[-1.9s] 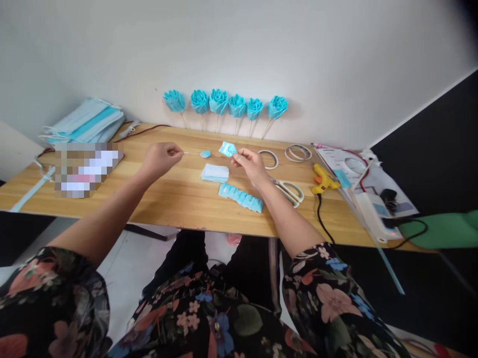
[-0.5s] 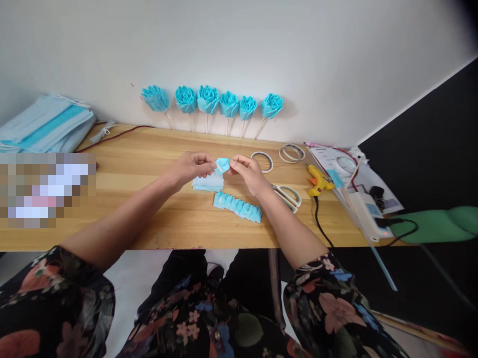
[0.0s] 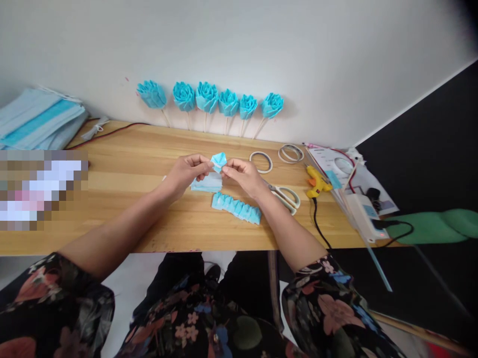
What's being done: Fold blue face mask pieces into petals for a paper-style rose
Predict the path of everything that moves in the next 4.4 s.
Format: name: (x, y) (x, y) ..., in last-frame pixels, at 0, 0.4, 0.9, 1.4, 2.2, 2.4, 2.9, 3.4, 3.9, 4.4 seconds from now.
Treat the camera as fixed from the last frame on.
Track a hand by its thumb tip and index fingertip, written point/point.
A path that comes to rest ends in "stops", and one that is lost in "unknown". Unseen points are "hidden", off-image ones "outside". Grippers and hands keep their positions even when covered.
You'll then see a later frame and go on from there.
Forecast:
folded blue mask petal: (219, 160) (219, 160) (221, 164) (219, 166) (222, 156) (222, 157) (224, 154) (224, 165) (231, 158) (232, 156)
small white tape backing strip: hidden hidden hidden hidden (161, 164) (164, 178) stops
left hand: (214, 165)/(208, 171) (216, 169)/(214, 172) (214, 171)/(216, 171) (212, 170)/(212, 174) (155, 155)/(152, 167) (160, 173)/(156, 174) (220, 156)/(218, 166) (223, 172)/(214, 176) (204, 150)/(201, 154) (193, 150)/(192, 152)
right hand: (221, 168)/(223, 174) (220, 170)/(223, 175) (220, 171)/(223, 177) (221, 172)/(224, 177) (226, 163)/(228, 169) (225, 164)/(227, 170) (227, 162)/(227, 168) (231, 156)/(228, 162) (238, 150)/(237, 159) (240, 148)/(241, 159)

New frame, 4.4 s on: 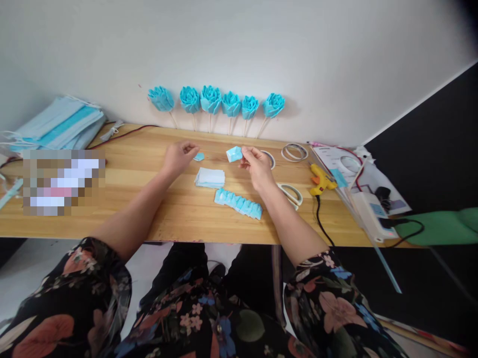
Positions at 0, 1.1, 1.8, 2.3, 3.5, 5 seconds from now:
folded blue mask petal: (235, 153) (230, 158) hidden hidden hidden (224, 159)
folded blue mask petal: (199, 156) (210, 150) (221, 158) (224, 159) (220, 159) (218, 156)
left hand: (198, 149)/(197, 151) (207, 148)/(207, 154) (217, 155)/(217, 163) (225, 165)/(223, 172) (218, 163)/(218, 172) (217, 162)/(216, 170)
right hand: (241, 145)/(243, 156) (236, 150)/(238, 160) (231, 152)/(227, 158) (230, 154)/(232, 161) (226, 163)/(224, 165) (234, 153)/(228, 161)

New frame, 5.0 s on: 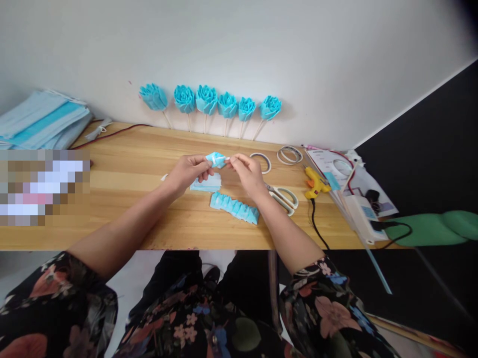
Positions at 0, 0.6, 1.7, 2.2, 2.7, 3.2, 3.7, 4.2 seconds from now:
folded blue mask petal: (214, 159) (213, 157) (216, 162) (215, 166) (214, 169) (213, 172) (215, 172) (215, 165)
left hand: (213, 165)/(211, 173) (210, 163)/(209, 171) (206, 147)/(213, 165) (215, 163)/(209, 171) (215, 165)/(210, 173) stops
right hand: (230, 156)/(224, 164) (241, 154)/(238, 156) (225, 164)/(225, 143) (222, 168)/(218, 145) (221, 168)/(215, 148) (220, 168)/(211, 153) (221, 170)/(214, 154) (226, 163)/(224, 140)

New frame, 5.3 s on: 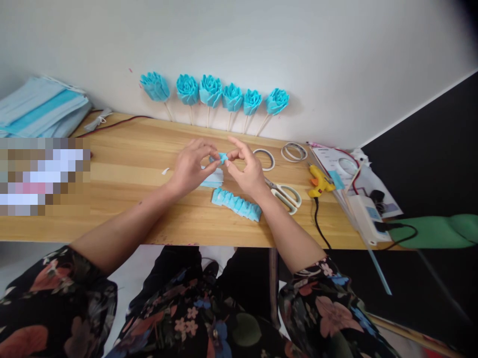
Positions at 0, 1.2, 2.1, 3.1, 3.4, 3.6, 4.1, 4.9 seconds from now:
folded blue mask petal: (220, 159) (218, 160) (223, 160) (209, 151) (212, 153) (213, 153) (214, 155) (216, 158)
left hand: (219, 161)/(217, 161) (215, 146)/(214, 163) (223, 160)/(217, 166) (208, 151)/(205, 156) (212, 154)/(208, 159) (211, 154)/(209, 159) (213, 154)/(209, 160) (217, 158)/(209, 165)
right hand: (227, 162)/(226, 137) (228, 160)/(229, 134) (228, 161)/(228, 134) (247, 142)/(241, 143) (253, 138)/(227, 145) (233, 156)/(229, 148) (227, 157)/(226, 148) (226, 159)/(221, 150)

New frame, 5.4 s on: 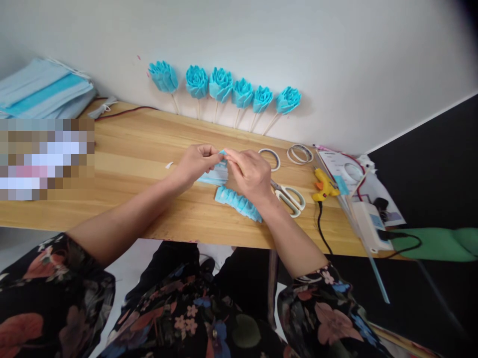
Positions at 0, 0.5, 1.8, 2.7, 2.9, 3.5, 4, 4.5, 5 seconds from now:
folded blue mask petal: (223, 154) (223, 154) (227, 158) (227, 158) (229, 158) (231, 156) (231, 154) (230, 163) (229, 151)
left hand: (227, 156)/(215, 164) (231, 160)/(221, 163) (227, 164)/(224, 165) (230, 160)/(220, 163) (231, 154)/(221, 162) (229, 158)/(223, 165) (232, 162)/(225, 166) (233, 168)/(222, 173) (230, 159)/(219, 165)
right hand: (230, 159)/(220, 152) (232, 159)/(221, 150) (232, 155)/(233, 166) (232, 153)/(231, 163) (232, 154)/(232, 163) (233, 153)/(235, 164) (233, 152)/(235, 163) (231, 155)/(230, 161) (246, 142)/(234, 152)

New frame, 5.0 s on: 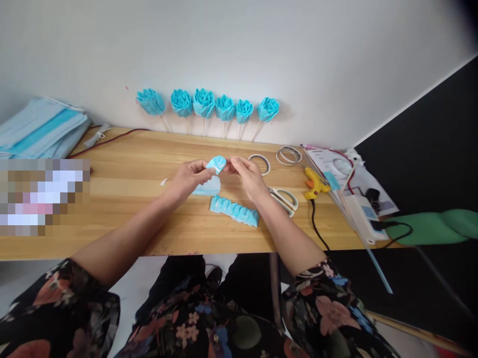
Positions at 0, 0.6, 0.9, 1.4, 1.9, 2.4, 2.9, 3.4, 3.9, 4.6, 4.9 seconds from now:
right hand: (230, 155)/(223, 163) (223, 163)/(222, 171) (226, 166)/(223, 164) (221, 173)/(221, 176) (224, 166)/(223, 174) (221, 170)/(224, 177) (222, 169)/(228, 177) (220, 169)/(227, 176) (222, 168)/(228, 176) (227, 162)/(224, 167) (225, 167)/(222, 166)

